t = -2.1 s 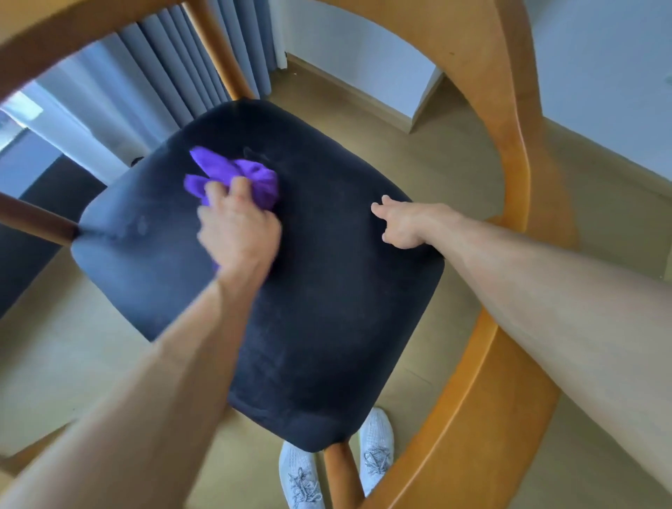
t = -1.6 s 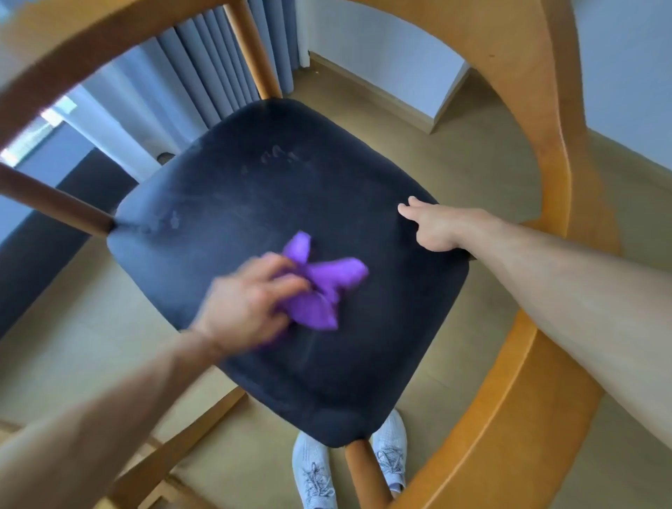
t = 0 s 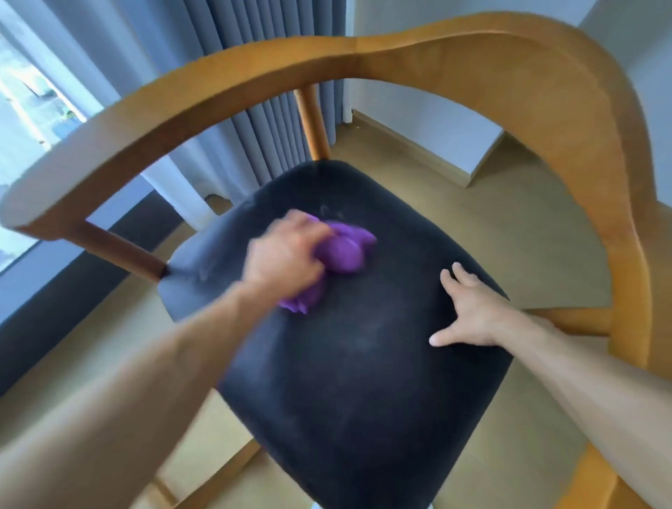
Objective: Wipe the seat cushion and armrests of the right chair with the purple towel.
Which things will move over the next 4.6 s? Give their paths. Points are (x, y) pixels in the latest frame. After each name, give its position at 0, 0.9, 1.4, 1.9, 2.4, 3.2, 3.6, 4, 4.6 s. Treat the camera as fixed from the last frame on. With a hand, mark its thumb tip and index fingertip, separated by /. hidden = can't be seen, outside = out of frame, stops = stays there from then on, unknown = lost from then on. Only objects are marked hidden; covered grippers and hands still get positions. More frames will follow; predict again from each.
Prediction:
purple towel: (330, 255) (253, 226) (415, 262) (290, 281) (300, 325) (237, 336) (249, 305) (190, 314) (93, 251)
left hand: (316, 261)/(331, 231) (242, 242)/(250, 208) (427, 302)/(434, 278) (318, 321)/(318, 291) (280, 360)/(296, 320) (203, 321)/(189, 322) (221, 333)/(202, 302) (107, 324)/(91, 321) (12, 228)/(7, 219)
right hand: (431, 341)/(445, 266) (416, 336)/(444, 263) (418, 331)/(440, 269) (438, 317)/(435, 274) (432, 355)/(403, 311) (221, 339)/(261, 283) (258, 275)/(230, 270) (244, 290)/(244, 287) (150, 225)/(131, 204)

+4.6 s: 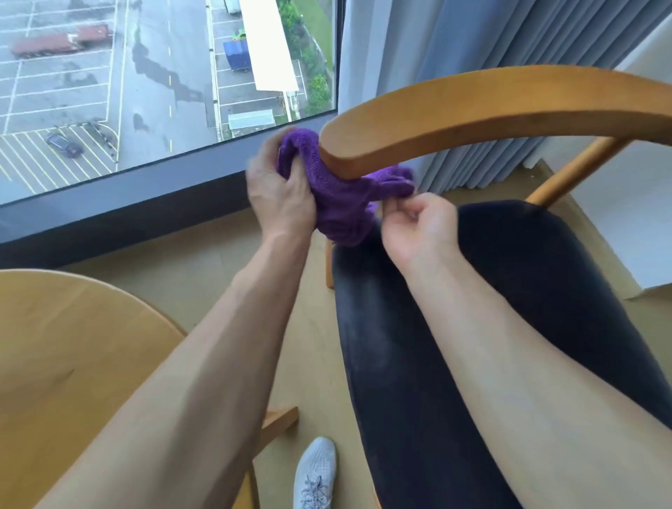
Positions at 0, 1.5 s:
purple towel: (341, 197) (555, 214)
left hand: (302, 147)/(299, 136) (495, 172)/(505, 179)
right hand: (395, 199)/(400, 174) (622, 217)/(601, 201)

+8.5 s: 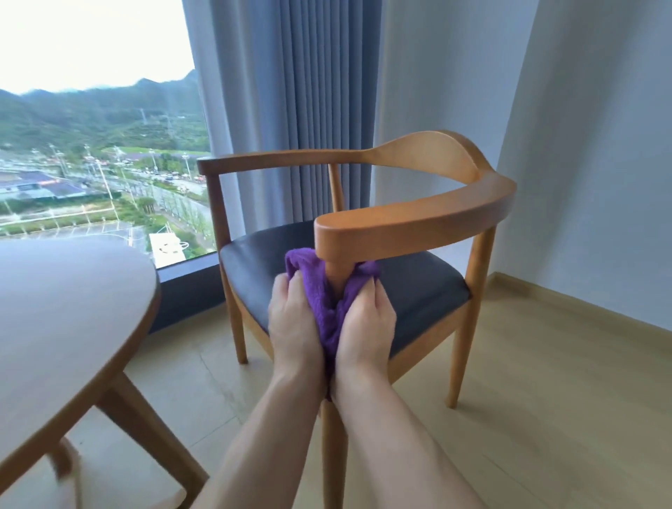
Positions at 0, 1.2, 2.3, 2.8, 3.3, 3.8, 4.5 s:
purple towel: (330, 304) (404, 261) (435, 235) (486, 231) (499, 197) (486, 176) (454, 140)
left hand: (308, 273)/(318, 286) (421, 176)/(396, 191) (442, 182)/(413, 193) (482, 171)/(460, 183) (483, 157)/(464, 168) (462, 142)/(453, 160) (436, 118)/(425, 128)
right hand: (352, 275)/(336, 267) (435, 244)/(416, 254) (479, 219)/(449, 231) (513, 197)/(495, 219) (513, 151)/(489, 182) (480, 142)/(471, 153) (442, 117)/(428, 119)

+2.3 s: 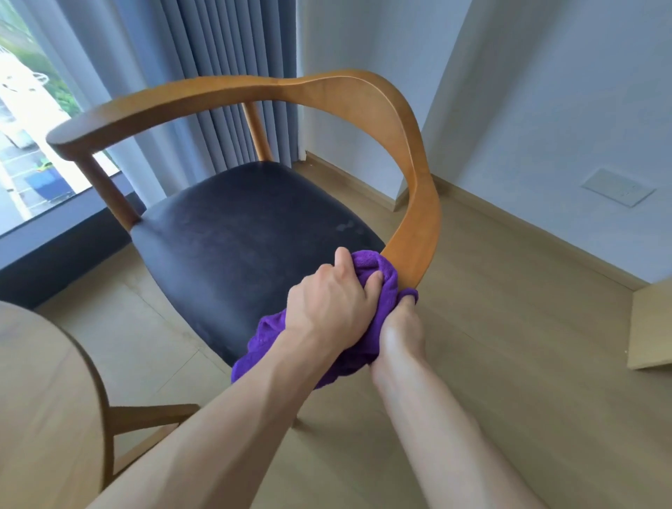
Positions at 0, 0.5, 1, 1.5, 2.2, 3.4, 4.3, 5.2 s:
purple towel: (362, 320) (409, 269) (427, 217) (421, 173) (396, 103) (247, 86) (119, 137) (163, 111)
left hand: (371, 266)/(344, 275) (415, 203)/(392, 216) (420, 159)/(400, 174) (403, 118)/(391, 137) (377, 68)/(363, 74) (232, 73)/(210, 97) (51, 127)/(71, 172) (122, 103)/(135, 140)
right hand: (401, 294)/(376, 296) (438, 224)/(420, 238) (449, 161)/(423, 183) (422, 122)/(411, 129) (385, 62)/(368, 58) (226, 70)/(212, 77) (43, 124)/(59, 138) (110, 96)/(123, 106)

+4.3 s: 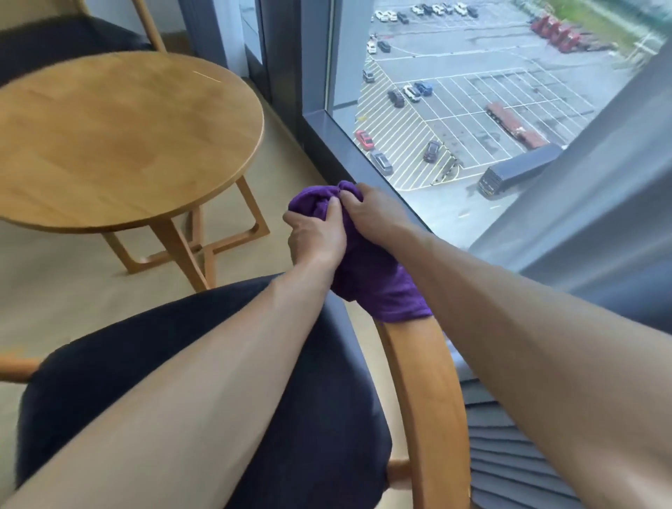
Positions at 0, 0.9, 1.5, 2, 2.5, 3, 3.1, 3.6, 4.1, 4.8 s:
purple towel: (362, 257) (395, 308) (429, 466) (432, 422) (411, 344) outside outside outside outside outside
left hand: (329, 194)/(303, 214) (364, 255)/(339, 270) (426, 398)/(385, 383) (414, 345)/(367, 324) (384, 280)/(339, 274) outside/(387, 446) outside/(392, 504) outside outside outside
right hand: (343, 190)/(347, 205) (385, 245)/(393, 261) (449, 387)/(439, 400) (435, 334)/(431, 356) (410, 274)/(411, 299) (468, 507)/outside outside outside outside outside

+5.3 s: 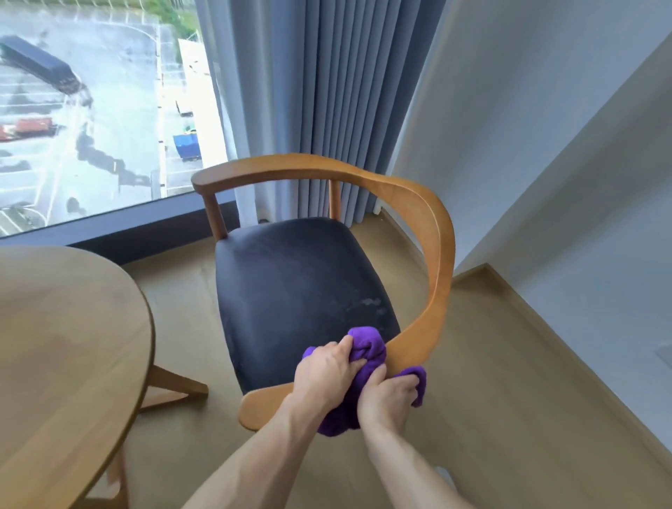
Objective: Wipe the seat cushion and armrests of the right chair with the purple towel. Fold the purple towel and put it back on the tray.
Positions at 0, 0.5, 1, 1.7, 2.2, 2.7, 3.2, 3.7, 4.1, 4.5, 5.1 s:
purple towel: (361, 373) (349, 254) (325, 73) outside outside outside outside outside outside outside (250, 2)
left hand: (364, 353)/(345, 355) (349, 215)/(343, 186) (319, 35)/outside outside unknown
right hand: (385, 366)/(403, 381) (400, 281)/(408, 283) (332, 15)/(323, 9) outside outside unknown

